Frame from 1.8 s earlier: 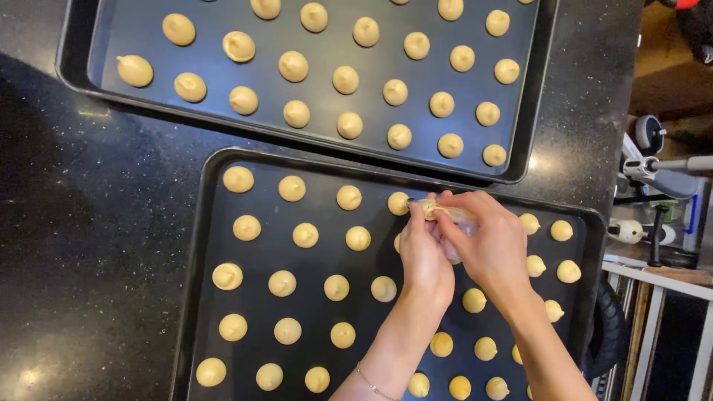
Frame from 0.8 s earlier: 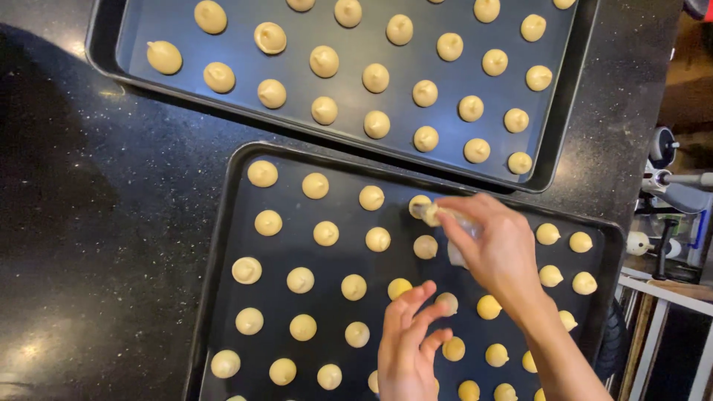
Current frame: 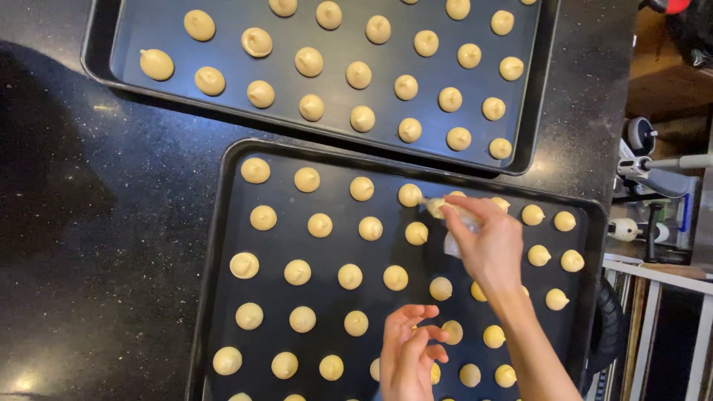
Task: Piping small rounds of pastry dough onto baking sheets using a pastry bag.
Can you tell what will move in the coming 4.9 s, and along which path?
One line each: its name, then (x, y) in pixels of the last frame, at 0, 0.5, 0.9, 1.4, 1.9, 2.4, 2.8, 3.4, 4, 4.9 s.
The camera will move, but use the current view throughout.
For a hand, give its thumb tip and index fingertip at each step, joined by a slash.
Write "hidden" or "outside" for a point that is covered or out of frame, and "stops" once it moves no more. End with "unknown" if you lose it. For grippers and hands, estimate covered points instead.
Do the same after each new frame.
clear piping bag with metal tip: (452, 219) (528, 296) (550, 367) (549, 400) outside outside outside (615, 331) (599, 322) (609, 325)
left hand: (422, 334)/(424, 312) (399, 347)/(407, 340) (494, 398)/(497, 373) outside outside outside outside (601, 328)/(612, 319) (568, 306)/(586, 305) (586, 350)/(587, 328)
right hand: (445, 207)/(444, 201) (534, 279)/(525, 258) (565, 356)/(554, 334) (565, 390)/(557, 369) outside/(546, 394) outside outside/(652, 387) (610, 330)/(607, 317) (595, 322)/(590, 308) (602, 318)/(598, 309)

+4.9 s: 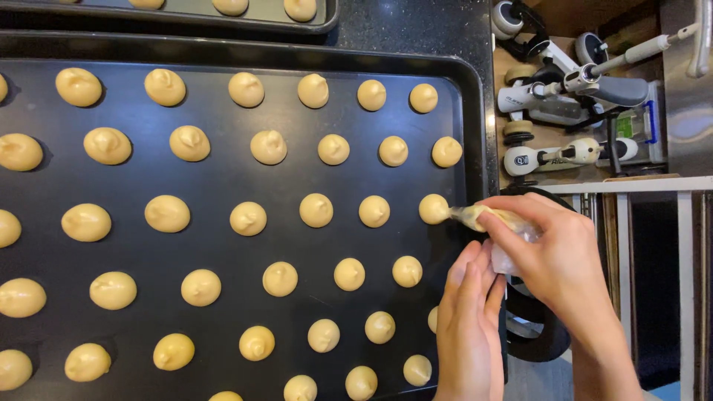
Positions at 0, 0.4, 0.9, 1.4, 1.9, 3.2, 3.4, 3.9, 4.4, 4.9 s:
clear piping bag with metal tip: (497, 225) (490, 208) (498, 205) (547, 365) outside (443, 363) (467, 390) (443, 390) (370, 391) (353, 379)
left hand: (466, 269)/(478, 241) (469, 280)/(474, 250) (480, 298)/(481, 266) outside/(494, 391) outside (401, 342)/(433, 327) (414, 370)/(447, 356) (396, 355)/(426, 340) (327, 372)/(350, 353) (322, 355)/(352, 343)
right hand: (484, 218)/(482, 208) (477, 201)/(474, 192) (487, 194)/(482, 186) (550, 350)/(558, 322) outside (427, 365)/(424, 334) (452, 391)/(447, 359) (426, 388)/(425, 361) (343, 400)/(345, 371) (337, 387)/(348, 367)

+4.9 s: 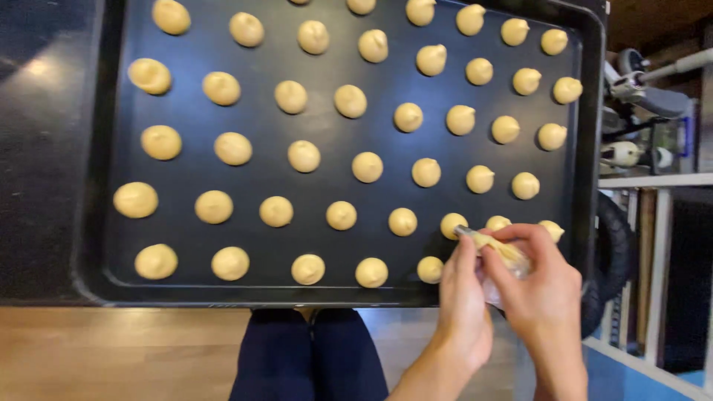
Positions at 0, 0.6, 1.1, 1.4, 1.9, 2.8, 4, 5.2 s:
clear piping bag with metal tip: (499, 253) (496, 247) (496, 254) (486, 235) (508, 240) (446, 324) (278, 294) (163, 210)
left hand: (465, 237)/(490, 231) (461, 234)/(493, 239) (484, 280)/(495, 255) (465, 324)/(462, 293) (465, 339)/(461, 311) (406, 311)/(440, 296) (240, 278)/(283, 260) (137, 211)/(178, 192)
right hand: (488, 254)/(499, 240) (485, 245)/(491, 230) (488, 246)/(485, 239) (472, 225)/(469, 222) (497, 229)/(492, 226) (434, 316)/(443, 303) (255, 298)/(262, 280) (119, 213)/(136, 199)

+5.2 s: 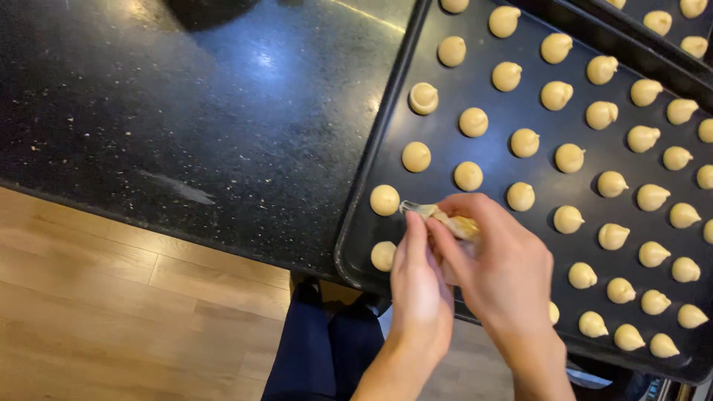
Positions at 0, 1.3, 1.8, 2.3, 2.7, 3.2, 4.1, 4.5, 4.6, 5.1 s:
clear piping bag with metal tip: (452, 226) (416, 217) (434, 206) (529, 317) (526, 302) (486, 308) (490, 300) (493, 282) (494, 284) (559, 387)
left hand: (411, 216)/(442, 208) (379, 232)/(415, 212) (395, 293)/(412, 291) (499, 297)/(530, 285) (503, 276)/(533, 299) (452, 287)/(485, 289) (452, 300)/(481, 279) (442, 348)/(459, 333) (436, 351)/(451, 343) (448, 367)/(458, 368)
right hand: (436, 223)/(445, 215) (397, 208)/(394, 204) (424, 196)/(425, 191) (523, 305)/(531, 300) (514, 314)/(521, 299) (479, 310)/(483, 300) (474, 292)/(473, 285) (488, 276)/(483, 267) (488, 280)/(485, 271) (549, 370)/(556, 355)

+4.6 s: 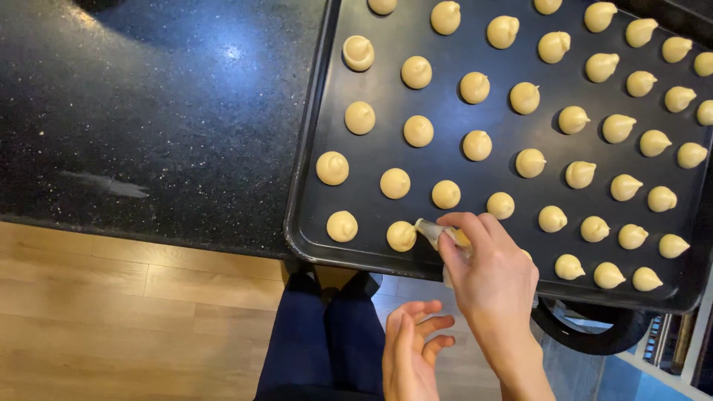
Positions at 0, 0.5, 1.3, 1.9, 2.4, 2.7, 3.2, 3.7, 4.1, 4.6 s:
clear piping bag with metal tip: (451, 239) (523, 335) (675, 373) (605, 292) (597, 285) (620, 295) (618, 275) (658, 335) outside (694, 233)
left hand: (406, 317)/(423, 307) (421, 331)/(433, 331) (645, 326)/(672, 342) (569, 275)/(600, 283) (569, 273)/(595, 281) (587, 283)/(616, 300) (530, 333)/(547, 335) (517, 337)/(526, 335) outside (702, 175)/(701, 180)
right hand: (445, 237)/(442, 228) (512, 319)/(519, 303) (668, 362)/(668, 356) (607, 291)/(622, 288) (602, 291)/(604, 281) (615, 287)/(599, 280) (621, 270)/(606, 262) (661, 329)/(644, 308) outside (670, 230)/(684, 214)

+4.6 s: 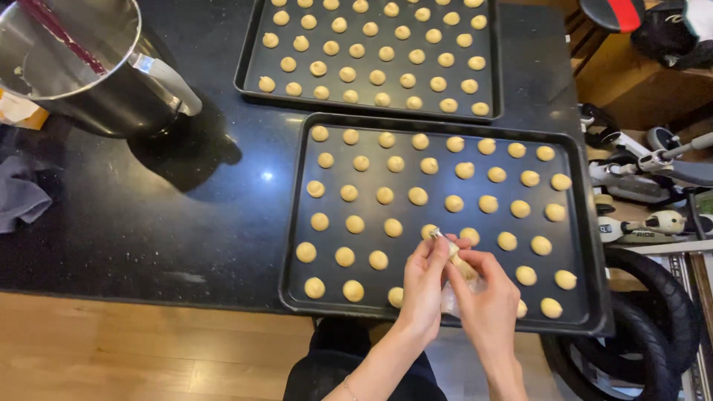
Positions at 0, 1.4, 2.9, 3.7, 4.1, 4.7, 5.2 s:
clear piping bag with metal tip: (457, 265) (342, 160) (329, 167) (562, 225) (566, 219) (478, 212) (476, 210)
left hand: (440, 238)/(453, 239) (337, 160)/(352, 163) (289, 206)/(300, 206) (547, 273)/(540, 270) (546, 245)/(557, 248) (460, 210)/(478, 210) (466, 207)/(484, 214)
right hand: (449, 265)/(456, 256) (330, 157)/(328, 154) (324, 158)/(324, 161) (562, 214)/(562, 214) (559, 210)/(558, 211) (474, 213)/(482, 208) (471, 210)/(481, 204)

